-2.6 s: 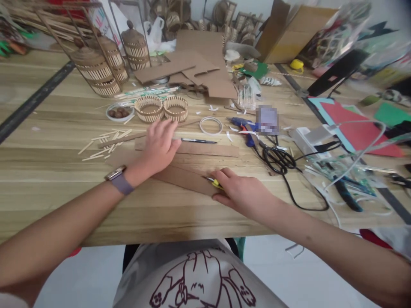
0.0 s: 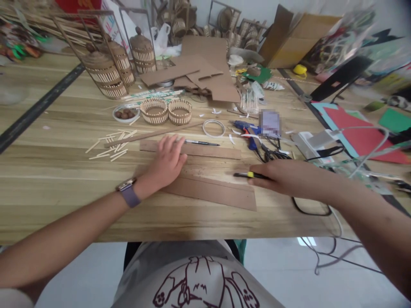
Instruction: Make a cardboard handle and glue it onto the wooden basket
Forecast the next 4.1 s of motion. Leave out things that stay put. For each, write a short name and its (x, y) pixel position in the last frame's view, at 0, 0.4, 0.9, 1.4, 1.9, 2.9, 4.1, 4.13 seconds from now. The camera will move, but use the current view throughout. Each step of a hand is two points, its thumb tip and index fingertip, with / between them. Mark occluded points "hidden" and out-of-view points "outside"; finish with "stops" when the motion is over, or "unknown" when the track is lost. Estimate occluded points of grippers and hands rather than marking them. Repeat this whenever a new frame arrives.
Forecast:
yellow and black utility knife: hidden (180, 172) (171, 172) (196, 180) (201, 183) (172, 174) (231, 154) (231, 154)
wide cardboard strip: (196, 187) (181, 186) (176, 186) (185, 192) (186, 187) (176, 186) (196, 187) (197, 187)
left hand: (183, 154)/(183, 139) (158, 154)/(155, 137) (159, 156)/(158, 140) (157, 156)/(160, 141) (156, 155)/(160, 141) (155, 157)/(161, 144) (179, 190)/(180, 175) (180, 190)/(180, 176)

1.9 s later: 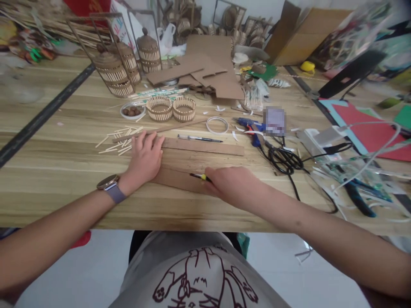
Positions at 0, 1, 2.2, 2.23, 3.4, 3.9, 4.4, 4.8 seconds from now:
yellow and black utility knife: (204, 177) (176, 168) (235, 149) (235, 149) (235, 149) (235, 149) (229, 149) (253, 136)
wide cardboard strip: (190, 181) (180, 180) (200, 182) (200, 182) (192, 188) (191, 188) (187, 186) (185, 186)
left hand: (161, 150)/(165, 137) (160, 152)/(166, 140) (183, 184)/(184, 170) (184, 184)/(183, 171) (183, 188)/(184, 178) (193, 196)/(198, 174) (198, 195)/(202, 174) (198, 195)/(202, 175)
right hand: (206, 180)/(213, 181) (185, 170)/(189, 173) (213, 189)/(217, 174) (213, 191)/(217, 175) (219, 188)/(218, 188) (214, 185)/(208, 179) (236, 154)/(232, 143) (250, 146)/(249, 133)

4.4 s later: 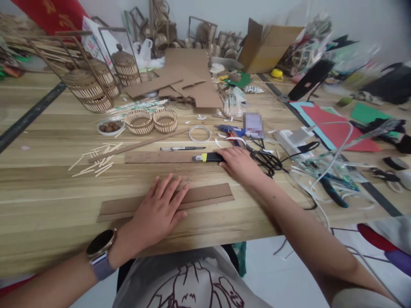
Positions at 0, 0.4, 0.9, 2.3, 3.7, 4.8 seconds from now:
yellow and black utility knife: (214, 157) (234, 143) (233, 148) (231, 155) (243, 186) (242, 188)
wide cardboard strip: (173, 201) (171, 201) (171, 202) (170, 203) (171, 190) (170, 186)
left hand: (185, 209)/(188, 186) (185, 209)/(188, 187) (184, 208)/(187, 186) (183, 207)/(189, 188) (187, 195)/(205, 190) (189, 193)/(205, 183)
right hand: (221, 161)/(216, 151) (232, 153)/(229, 141) (231, 153)/(231, 157) (232, 152)/(230, 163) (252, 195)/(240, 178) (253, 195)/(240, 182)

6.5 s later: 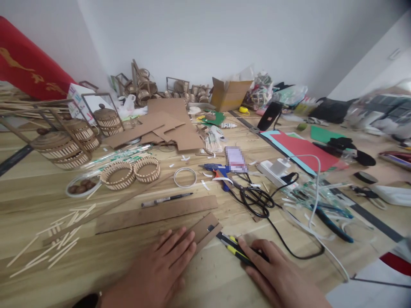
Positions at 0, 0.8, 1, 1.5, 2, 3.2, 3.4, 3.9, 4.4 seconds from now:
yellow and black utility knife: (234, 246) (235, 234) (234, 234) (230, 242) (231, 242) (228, 251) (229, 252) (227, 251) (224, 255)
wide cardboard strip: (173, 257) (184, 245) (184, 243) (181, 246) (167, 268) (166, 263) stops
left hand: (181, 273)/(200, 247) (190, 254)/(212, 237) (194, 251)/(210, 236) (193, 251)/(209, 238) (198, 258)/(224, 222) (195, 259)/(219, 223) (186, 268)/(215, 229) (182, 272)/(214, 230) (181, 273)/(214, 229)
right hand: (246, 263)/(234, 238) (246, 251)/(235, 231) (246, 250)/(235, 230) (243, 257)/(231, 236) (239, 256)/(230, 233) (238, 271)/(229, 244) (237, 267)/(229, 241) (234, 268)/(226, 243) (233, 272)/(225, 245)

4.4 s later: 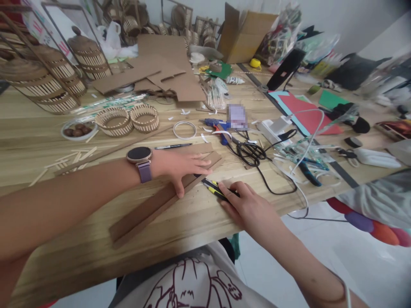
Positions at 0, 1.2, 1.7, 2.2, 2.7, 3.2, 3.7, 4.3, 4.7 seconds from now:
yellow and black utility knife: (217, 190) (213, 192) (211, 198) (209, 196) (203, 198) (198, 211) (179, 223) (167, 235) (154, 243)
left hand: (181, 200)/(210, 173) (174, 206)/(205, 180) (173, 206)/(204, 179) (168, 209)/(203, 180) (169, 207)/(204, 179) (171, 207)/(200, 187) (179, 197)/(199, 188) stops
right hand: (223, 199)/(218, 184) (220, 202)/(215, 186) (217, 207)/(213, 191) (215, 206)/(212, 190) (212, 209)/(207, 193) (208, 221)/(204, 204) (190, 232)/(184, 215) (184, 241)/(173, 225) (169, 248)/(159, 232)

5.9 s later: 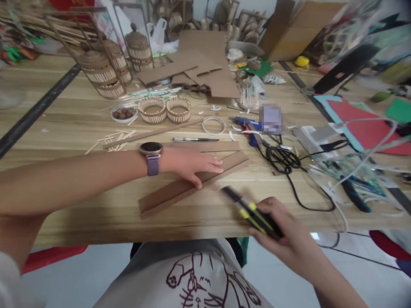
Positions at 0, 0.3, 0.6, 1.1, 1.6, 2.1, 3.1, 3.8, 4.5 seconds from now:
yellow and black utility knife: (254, 216) (292, 202) (275, 190) (240, 139) (218, 134) (225, 136) (216, 135) (210, 157) (213, 154)
wide cardboard strip: (190, 183) (194, 179) (187, 177) (181, 180) (186, 183) stops
narrow cardboard strip: hidden hidden hidden hidden (175, 170) (193, 149) (188, 141) (185, 134) (191, 135)
left hand: (203, 189)/(223, 173) (204, 192)/(205, 176) (186, 186)/(192, 183) (181, 184)/(181, 187) (175, 170)/(178, 174) (181, 159)/(181, 161) (195, 158)/(196, 159) (198, 160)/(195, 142) (199, 163)/(198, 141)
right hand: (251, 222)/(247, 214) (291, 190)/(278, 188) (276, 175)/(261, 182) (240, 145)/(236, 140) (211, 150)/(206, 145) (211, 161)/(208, 161) (222, 143)/(221, 131) (211, 166)/(208, 153) (215, 163)/(214, 150)

